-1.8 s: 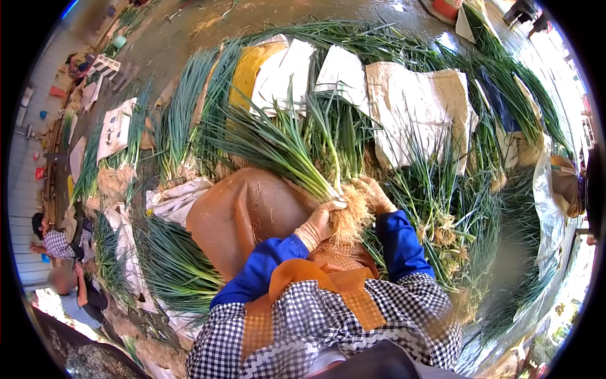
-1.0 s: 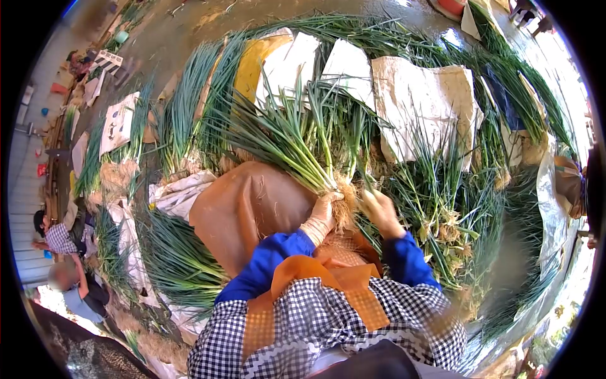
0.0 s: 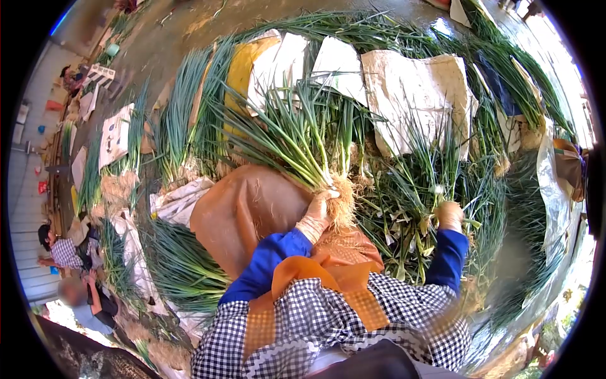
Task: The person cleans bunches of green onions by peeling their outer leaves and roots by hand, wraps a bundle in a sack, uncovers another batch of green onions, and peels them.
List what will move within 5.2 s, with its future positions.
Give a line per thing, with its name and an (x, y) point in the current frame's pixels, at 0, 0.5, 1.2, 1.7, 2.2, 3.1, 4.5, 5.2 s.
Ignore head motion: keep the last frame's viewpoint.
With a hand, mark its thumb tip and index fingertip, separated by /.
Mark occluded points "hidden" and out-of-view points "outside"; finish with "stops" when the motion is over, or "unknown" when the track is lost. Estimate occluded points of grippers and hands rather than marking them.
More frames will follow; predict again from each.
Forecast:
bunch of green onions: (307, 159) (295, 163) (313, 163) (310, 161) (309, 155) (314, 164) (311, 157) (283, 148)
left hand: (333, 194)/(336, 185) (325, 204)/(328, 194) (338, 196)/(339, 190) (332, 193)/(336, 185) (330, 191)/(336, 183) (331, 202)/(339, 193) (316, 199)/(332, 185) (309, 194)/(313, 180)
right hand: (428, 200)/(435, 201) (342, 160)/(345, 166) (351, 175)/(357, 184) (358, 176)/(361, 166) (407, 243)/(410, 233) (372, 195)/(373, 200) (352, 170)/(350, 170) (357, 154)/(357, 156)

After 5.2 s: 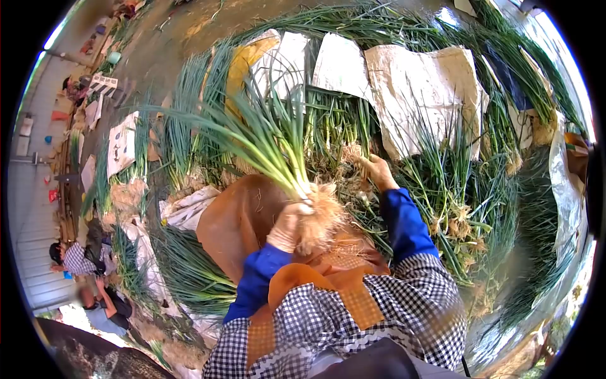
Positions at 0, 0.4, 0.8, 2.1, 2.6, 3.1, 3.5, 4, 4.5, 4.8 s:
bunch of green onions: (281, 161) (313, 167) (316, 167) (308, 169) (310, 169) (313, 164) (203, 150) (248, 159) (301, 172) (295, 171)
left hand: (309, 208)/(314, 192) (346, 209)/(349, 201) (342, 204)/(347, 196) (330, 212)/(339, 199) (334, 211)/(340, 198) (330, 209)/(338, 198) (248, 201)/(262, 171) (281, 184)/(286, 158) (344, 216)/(350, 205) (341, 207)/(345, 201)
right hand: (362, 159)/(363, 160) (365, 189)/(373, 198) (392, 211)/(387, 217) (336, 200)/(332, 200) (342, 177)/(345, 183) (382, 174)/(386, 170) (456, 212)/(458, 211) (364, 142)/(369, 140) (356, 187)/(345, 184) (350, 169)/(356, 176)

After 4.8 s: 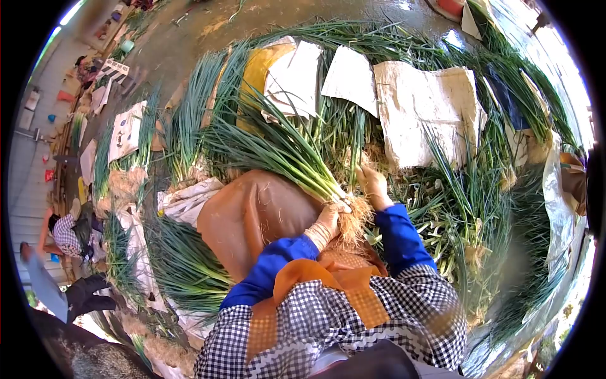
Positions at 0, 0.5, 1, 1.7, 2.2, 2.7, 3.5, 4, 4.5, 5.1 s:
bunch of green onions: (303, 169) (303, 167) (304, 168) (305, 167) (302, 169) (267, 155) (197, 189) (208, 183) (216, 181) (184, 182)
left hand: (345, 207)/(349, 202) (338, 206)/(349, 193) (337, 207)/(345, 195) (343, 205)/(345, 199) (343, 206)/(347, 199) (253, 147)/(271, 132) (139, 202)/(156, 155) (171, 191)/(186, 151) (182, 183)/(205, 150) (121, 171)/(132, 144)
right hand: (356, 171)/(361, 179) (373, 170)/(361, 176) (379, 229)/(381, 226) (387, 198)/(390, 211) (347, 202)/(347, 196) (370, 161)/(372, 141) (220, 203)/(214, 198) (232, 186)/(233, 177) (251, 222)/(261, 215) (243, 186)/(227, 174)

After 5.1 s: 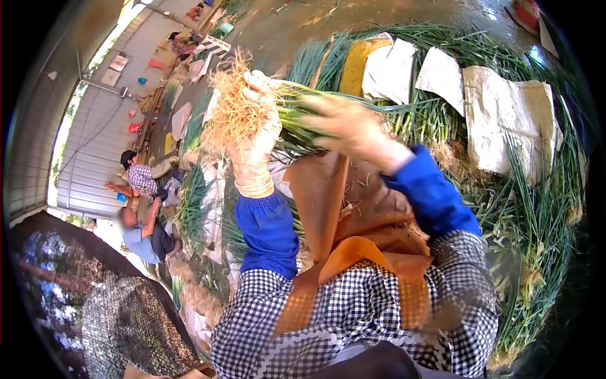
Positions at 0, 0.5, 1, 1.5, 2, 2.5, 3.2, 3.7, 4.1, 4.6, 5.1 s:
bunch of green onions: (279, 112) (158, 148) (236, 228) (274, 253) hidden hidden hidden hidden hidden hidden hidden
large bundle of cleaned green onions: (234, 232) (234, 232) (234, 232) (234, 232) (234, 232) (234, 232) (234, 232) (234, 232) (220, 263) (231, 261) (189, 353)
white woven sack: (279, 178) (279, 178) (279, 178) (279, 178) (279, 178) (279, 178) (279, 178) (245, 250) (219, 259) (227, 258) (196, 326)
left hand: (228, 92)/(243, 74) (102, 143)/(105, 121) (261, 233)/(263, 222) (314, 264)/(313, 253) (270, 244)/(266, 242) (235, 243)/(236, 241) (291, 325)/(290, 328) (278, 306)/(280, 310) (249, 277)/(255, 271) (270, 253)/(274, 253) (221, 306)/(220, 301)
right hand: (329, 135)/(318, 120) (415, 143)/(419, 142) unknown

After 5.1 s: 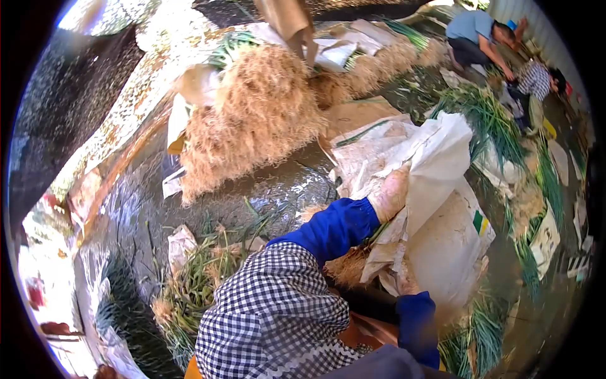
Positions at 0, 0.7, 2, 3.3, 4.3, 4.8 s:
large bundle of cleaned green onions: (402, 204) (147, 235) (162, 182) hidden hidden hidden
white woven sack: (421, 185) (129, 226) (157, 168) hidden hidden hidden
left hand: (408, 172)/(413, 167) (100, 222)/(102, 203) (146, 172)/(144, 168) (313, 174)/(320, 168) (454, 308)/(458, 308) outside
right hand: (407, 250)/(406, 241) (378, 197)/(380, 182) (280, 156)/(286, 155) (418, 261)/(420, 262) outside outside

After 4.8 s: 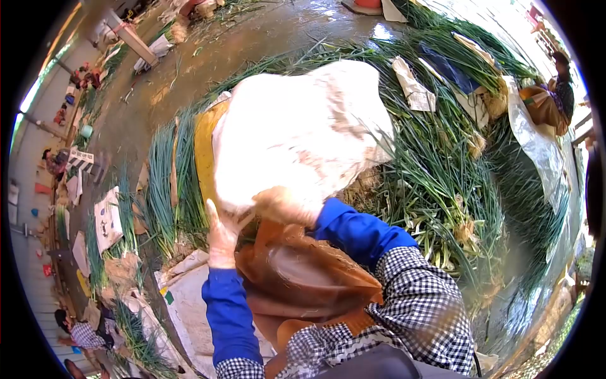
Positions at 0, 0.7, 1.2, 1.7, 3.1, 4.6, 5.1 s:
stained white woven sack: (303, 137) (147, 333) (207, 323) (187, 316) stops
torn white and brown paper sack: (263, 124) (263, 124) (263, 124) (263, 124) (269, 118) (146, 149) (128, 336)
yellow sack: (206, 152) (206, 152) (206, 152) (206, 152) (198, 147) (167, 235) (167, 235)
left hand: (216, 202)/(227, 191) (158, 375)/(156, 370) outside (191, 287)/(182, 283) (211, 196)/(201, 192) (70, 197)/(65, 190) outside
right hand: (262, 207)/(258, 206) (218, 228)/(201, 217) (227, 293)/(224, 294) (226, 179)/(219, 176) (301, 108)/(299, 113) (87, 96)/(72, 77) (122, 266)/(116, 284)

